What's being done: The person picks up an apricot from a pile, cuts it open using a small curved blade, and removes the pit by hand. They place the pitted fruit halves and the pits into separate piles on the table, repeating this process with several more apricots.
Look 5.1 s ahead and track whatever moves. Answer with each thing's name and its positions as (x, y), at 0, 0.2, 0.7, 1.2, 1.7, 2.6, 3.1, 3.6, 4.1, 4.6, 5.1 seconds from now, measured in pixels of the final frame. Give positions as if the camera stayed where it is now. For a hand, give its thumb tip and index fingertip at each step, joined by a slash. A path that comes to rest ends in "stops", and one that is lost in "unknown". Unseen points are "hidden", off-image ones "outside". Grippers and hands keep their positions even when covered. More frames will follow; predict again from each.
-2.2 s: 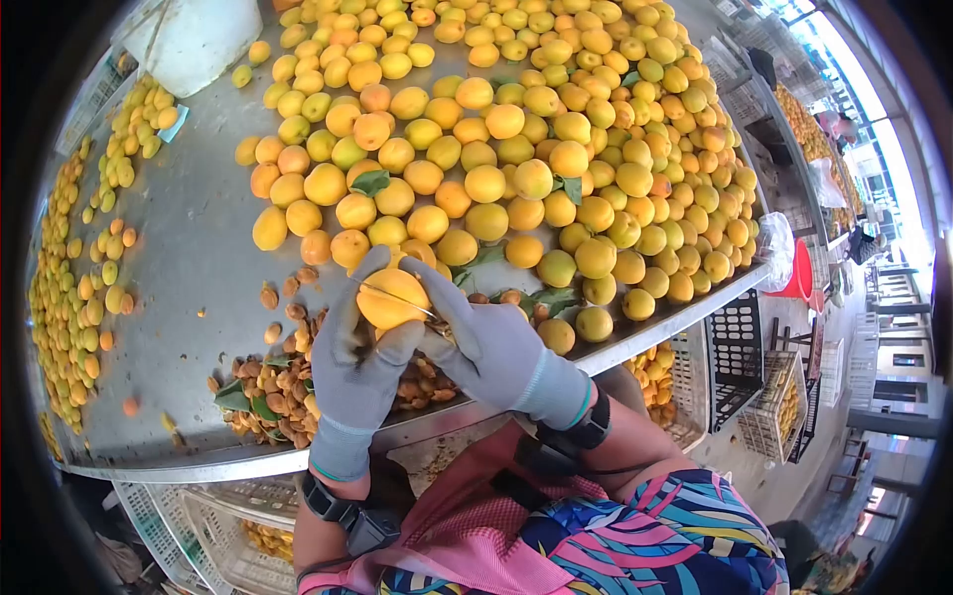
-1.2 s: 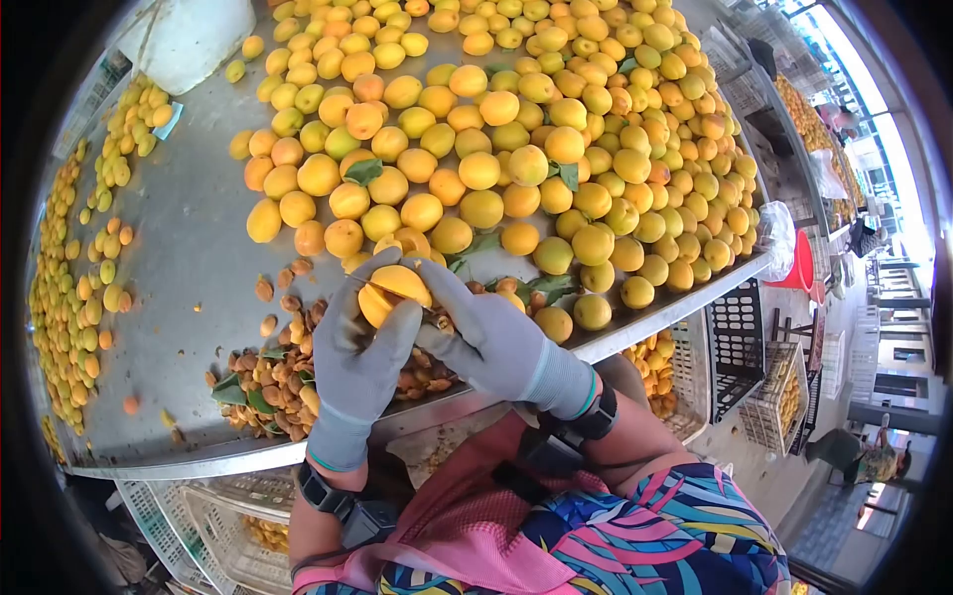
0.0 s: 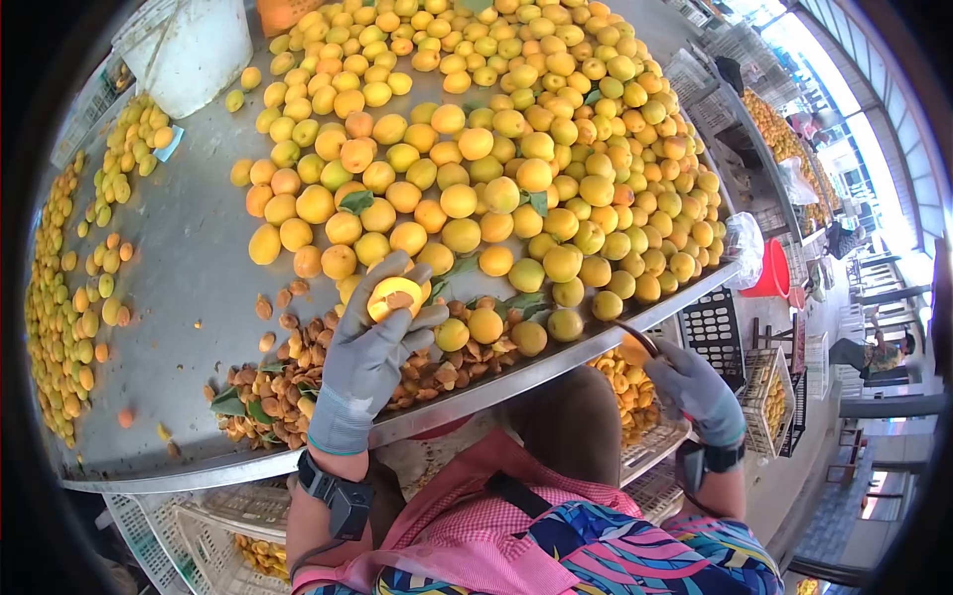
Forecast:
curved knife with red handle: (655, 354) (694, 347) (548, 247) (501, 253) (464, 238) (422, 318) (531, 216) (445, 282) (569, 308) (638, 295) (578, 271)
orange-yellow apricot: (395, 300) (400, 309) (418, 315) (426, 326) (438, 343) (431, 329) (426, 320) (386, 305) (513, 322) hidden hidden
left hand: (400, 310)/(398, 261) (416, 322)/(410, 272) (452, 320)/(437, 291) (468, 325)/(447, 303) (477, 357)/(467, 328) (484, 390)/(478, 361) (453, 351)/(440, 280) (404, 320)/(389, 275) (457, 335)/(429, 258) (429, 310)/(425, 269) (450, 320)/(444, 273)
right hand: (651, 366)/(641, 350) (680, 357)/(678, 345) (505, 230)/(498, 208) (444, 260)/(439, 238) (452, 255)/(418, 265) (403, 356)/(388, 339) (497, 205)/(476, 205) (423, 307)/(416, 280) (542, 321)/(530, 326) (617, 304)/(620, 291) (543, 289)/(561, 250)

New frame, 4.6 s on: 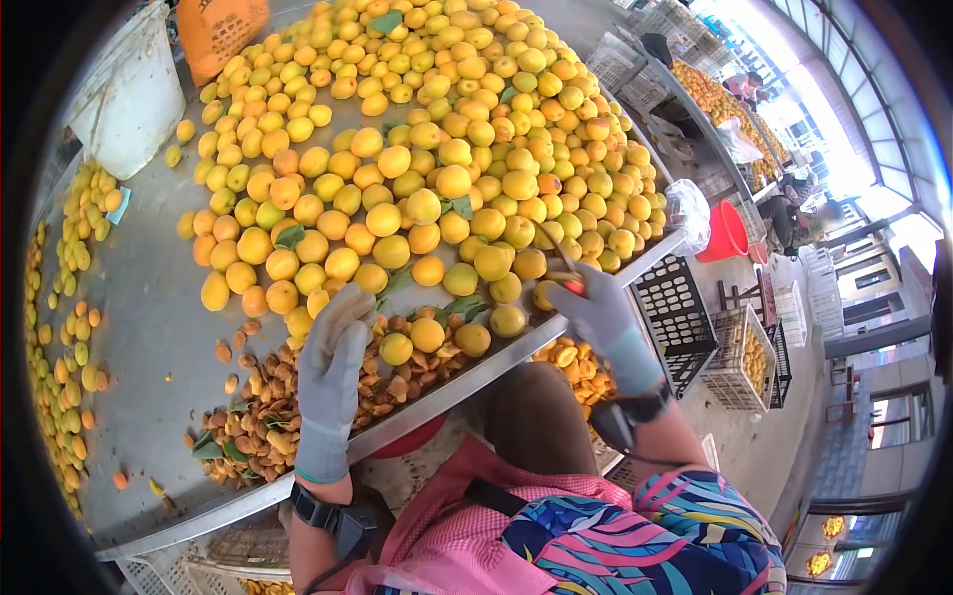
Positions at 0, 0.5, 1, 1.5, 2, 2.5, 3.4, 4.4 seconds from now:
curved knife with red handle: (570, 278) (505, 266) (392, 318) (369, 335) (388, 368) (440, 507) (472, 560) (497, 552)
yellow apricot: (493, 262) (471, 267) (337, 322) (286, 335) (299, 376) (344, 496) (377, 554) (389, 539)
left hand: (360, 328)/(353, 290) (383, 334)/(373, 291) (336, 346)/(331, 293) (288, 356)/(276, 303) (300, 403)/(288, 339) (364, 523)/(305, 458) (388, 585)/(342, 523) (394, 574)/(345, 512)
right hand: (548, 291)/(552, 278) (472, 289)/(486, 249) (366, 350)/(367, 289) (365, 353)/(359, 328) (385, 385)/(381, 360) (441, 512)/(445, 522) (471, 554)/(471, 572) (493, 546)/(494, 570)

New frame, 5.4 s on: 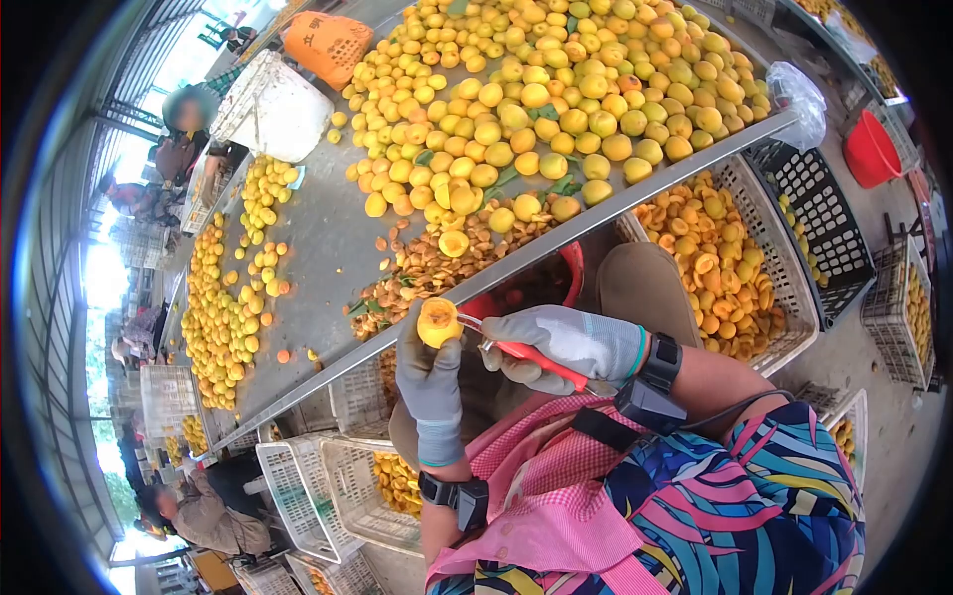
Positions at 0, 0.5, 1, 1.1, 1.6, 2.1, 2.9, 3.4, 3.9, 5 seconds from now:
curved knife with red handle: (500, 342) (495, 338) (496, 348) (497, 352) (494, 345) (507, 339) (517, 331) (515, 325) (518, 310) (478, 281)
yellow apricot: (438, 321) (438, 318) (455, 332) (457, 333) (454, 327) (469, 324) (474, 322) (467, 315) (441, 316) (419, 301)
left hand: (455, 340)/(418, 304) (462, 329)/(424, 300) (458, 356)/(454, 311) (459, 360)/(454, 312) (470, 345)/(449, 317) (485, 341)/(475, 311) (489, 337)/(470, 315) (482, 323)/(452, 300) (444, 325)/(436, 298) (397, 309)/(425, 283)
right hand: (491, 327)/(499, 368) (483, 305)/(490, 350) (484, 328)/(491, 366) (484, 330)/(495, 369) (483, 325)/(498, 362) (485, 318)/(518, 360) (496, 314)/(517, 351) (498, 309)/(517, 343) (506, 292)/(520, 330) (463, 270)/(458, 260)

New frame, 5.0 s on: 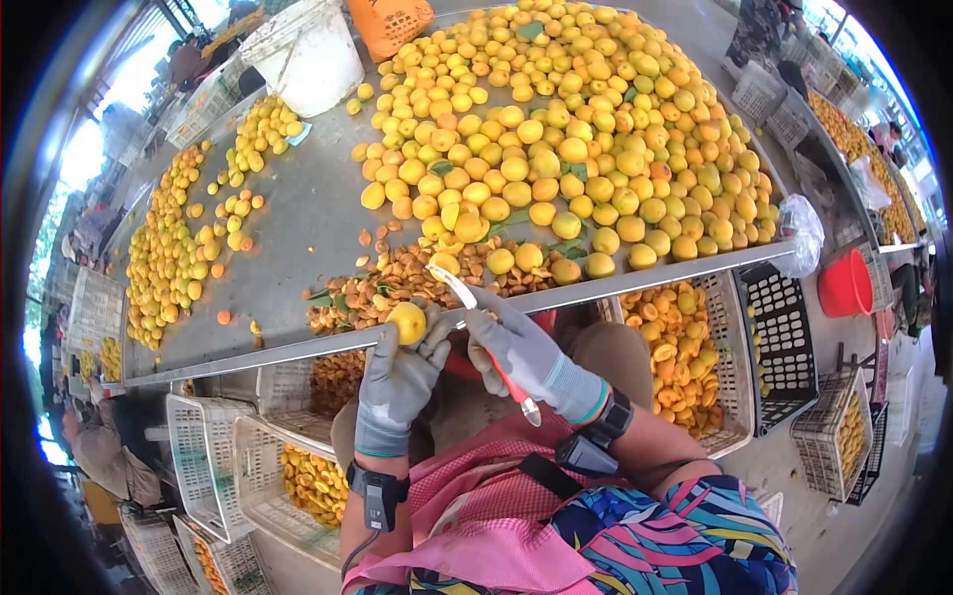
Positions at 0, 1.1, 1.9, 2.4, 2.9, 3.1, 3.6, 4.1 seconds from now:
curved knife with red handle: (479, 324) (447, 276) (433, 282) (436, 274) (444, 268) (450, 269) stops
yellow apricot: (407, 323) (423, 269) (418, 276) (412, 266) (423, 262) (428, 262) (434, 270) (435, 261)
left hand: (383, 325)/(416, 304) (432, 274)/(436, 255) (426, 282)/(432, 264) (416, 271)/(425, 252) (424, 268)/(427, 246) (435, 270)/(433, 246) (442, 279)/(436, 252) (415, 264)/(446, 260)
right hand: (472, 312)/(460, 294) (447, 299)/(444, 237) (432, 294)/(433, 241) (434, 290)/(440, 235) (445, 291)/(446, 228) (449, 295)/(448, 235) (453, 290)/(451, 245) (447, 284)/(453, 237)

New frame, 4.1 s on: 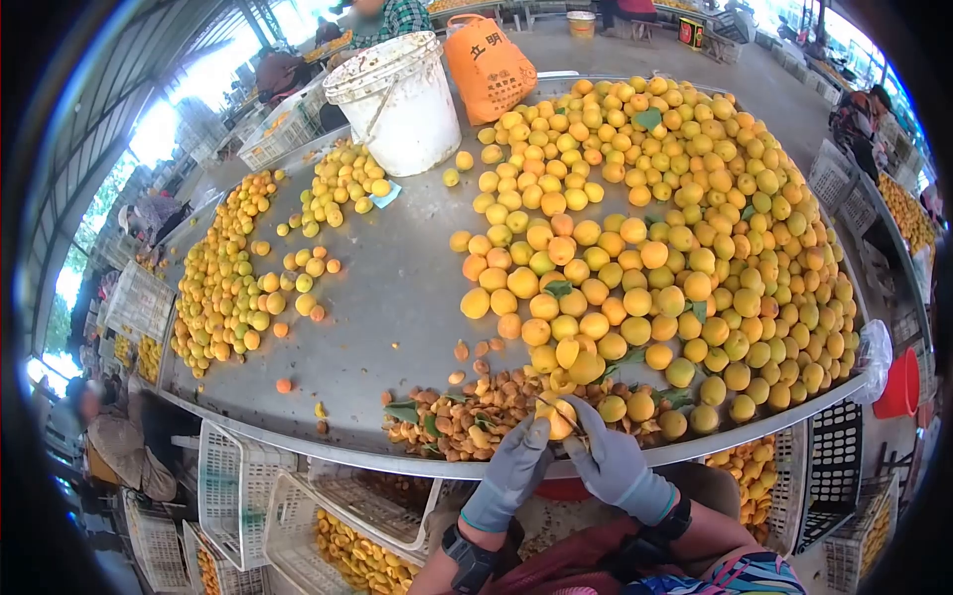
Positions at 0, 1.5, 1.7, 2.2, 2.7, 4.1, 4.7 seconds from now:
left hand: (536, 425)/(562, 410) (552, 435)/(554, 405) (563, 440)/(547, 399) (567, 450)/(542, 399) (565, 443)/(544, 407) (571, 428)/(555, 408) (569, 426)/(565, 399)

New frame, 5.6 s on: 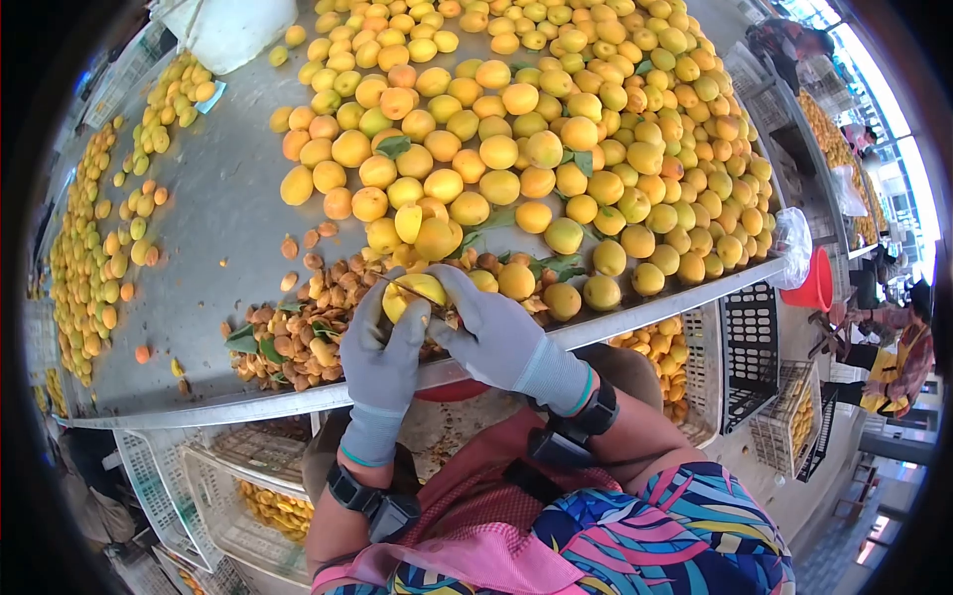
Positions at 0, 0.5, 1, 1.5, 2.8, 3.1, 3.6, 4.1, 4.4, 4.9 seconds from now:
curved knife with red handle: (444, 312) (437, 307) (485, 283) (692, 342) (505, 254) (563, 246) (509, 283) (498, 292) (460, 259) (515, 210)
yellow apricot: (412, 297) (396, 292) (384, 291) (411, 315) (383, 313) (416, 320) (427, 337) (425, 332) (429, 338) (439, 327)
apricot half: hidden hidden (467, 262) (672, 323) hidden hidden hidden hidden hidden hidden
left hand: (421, 307)/(398, 277) (404, 294)/(391, 271) (381, 299)/(375, 255) (408, 331)/(403, 264) (390, 330)/(384, 273) (441, 336)/(429, 283) (469, 342)/(445, 307) (473, 341)/(442, 304) (477, 349)/(454, 312) (477, 353)/(470, 307)
right hand: (434, 332)/(440, 264) (422, 328)/(432, 261) (463, 295)/(463, 263) (682, 353)/(675, 324) (462, 255)/(444, 231) (505, 237)/(498, 182) (426, 327)/(444, 246) (418, 310)/(420, 264) (398, 284)/(385, 271) (482, 202)/(441, 211)

